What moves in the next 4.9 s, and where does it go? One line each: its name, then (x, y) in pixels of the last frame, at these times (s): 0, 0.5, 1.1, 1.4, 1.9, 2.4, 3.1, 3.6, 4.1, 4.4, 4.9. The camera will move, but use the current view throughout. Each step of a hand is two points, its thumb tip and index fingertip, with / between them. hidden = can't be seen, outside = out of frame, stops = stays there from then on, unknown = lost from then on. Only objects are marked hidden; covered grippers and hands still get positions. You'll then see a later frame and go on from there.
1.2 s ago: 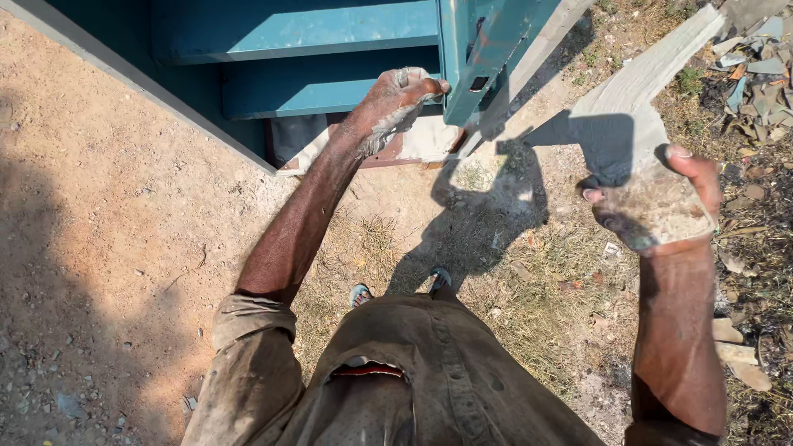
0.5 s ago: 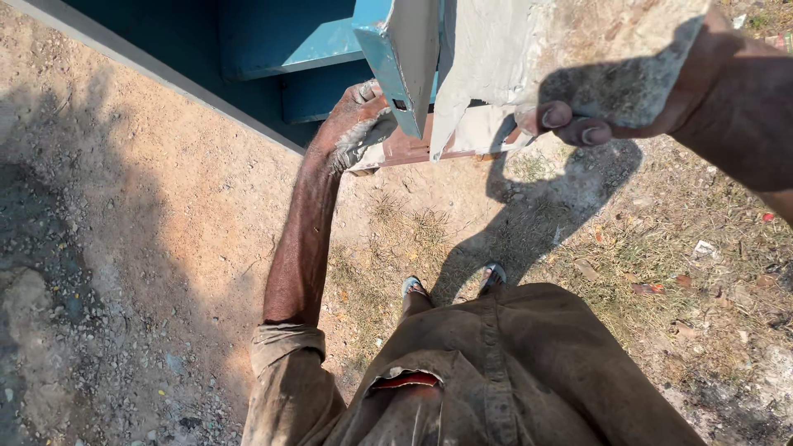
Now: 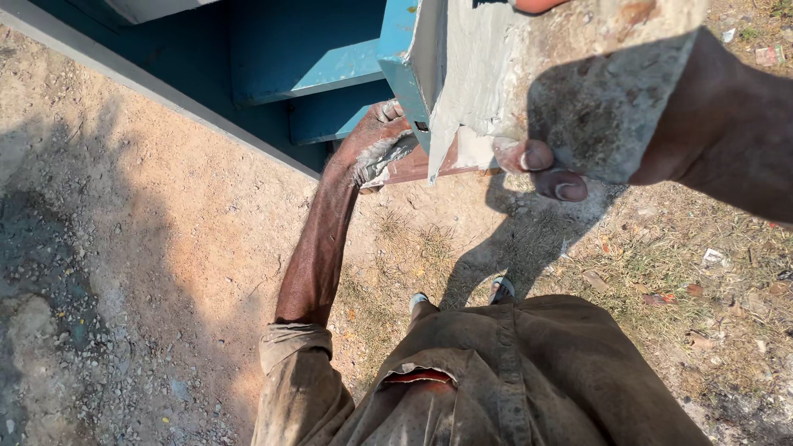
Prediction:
putty-covered wide scraper: (533, 74) (643, 127) (444, 252) (524, 217) (585, 112) (406, 84) (402, 108) (502, 102) (447, 235) (533, 182) (504, 80)
teal and grey metal cabinet door: (415, 62) (414, 54) (437, 94) (437, 94) (464, 74) (352, 67) (353, 74) (369, 72) (414, 110) (414, 110) (422, 93)
lump of grey putty: (384, 155) (381, 144) (421, 220) (427, 192) (404, 159) hidden hidden (328, 169) (416, 211) (400, 191) (383, 168)
left hand: (417, 121)/(419, 123) (404, 109)/(411, 107) (384, 208)/(415, 178) (406, 166)/(422, 156) (430, 118)/(426, 130) (352, 127)/(356, 123) (340, 125)/(338, 117) (343, 120)/(333, 120) (377, 202)/(402, 169) (379, 153)/(399, 150) (404, 122)/(402, 137)
right hand: (595, 4)/(491, 78) (745, 111)/(619, 110) (477, 288)/(460, 244) (532, 236)/(525, 198) (575, 148)/(589, 89) (434, 122)/(434, 46) (417, 159)/(415, 84) (528, 142)/(489, 109) (479, 255)/(462, 215) (528, 196)/(521, 157) (513, 129)/(516, 48)

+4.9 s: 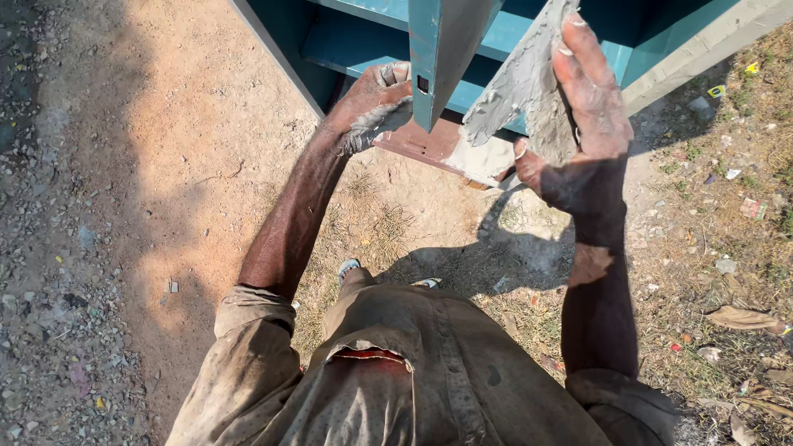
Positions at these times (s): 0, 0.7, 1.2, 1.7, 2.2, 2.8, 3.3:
putty-covered wide scraper: (533, 87) (426, 83) (413, 154) (503, 212) (509, 229) (577, 195) (500, 234)
teal and grey metal cabinet door: (446, 52) (387, 47) (409, 79) (415, 72) (415, 72) (521, 131) (480, 129)
lump of grey putty: (378, 123) (356, 119) (342, 117) (391, 213) (408, 190) (435, 174) (415, 171)
left hand: (421, 87)/(412, 102) (385, 86)/(389, 83) (374, 96)/(380, 95) (362, 165)/(413, 163) (404, 156)/(428, 153) (484, 146)/(481, 155) (447, 142)/(453, 134)
right hand: (516, 143)/(562, 58) (426, 130)/(455, 60) (431, 202)/(434, 151) (527, 241)/(481, 223) (502, 252)/(493, 220) (594, 175)/(562, 158) (518, 264)/(507, 218)

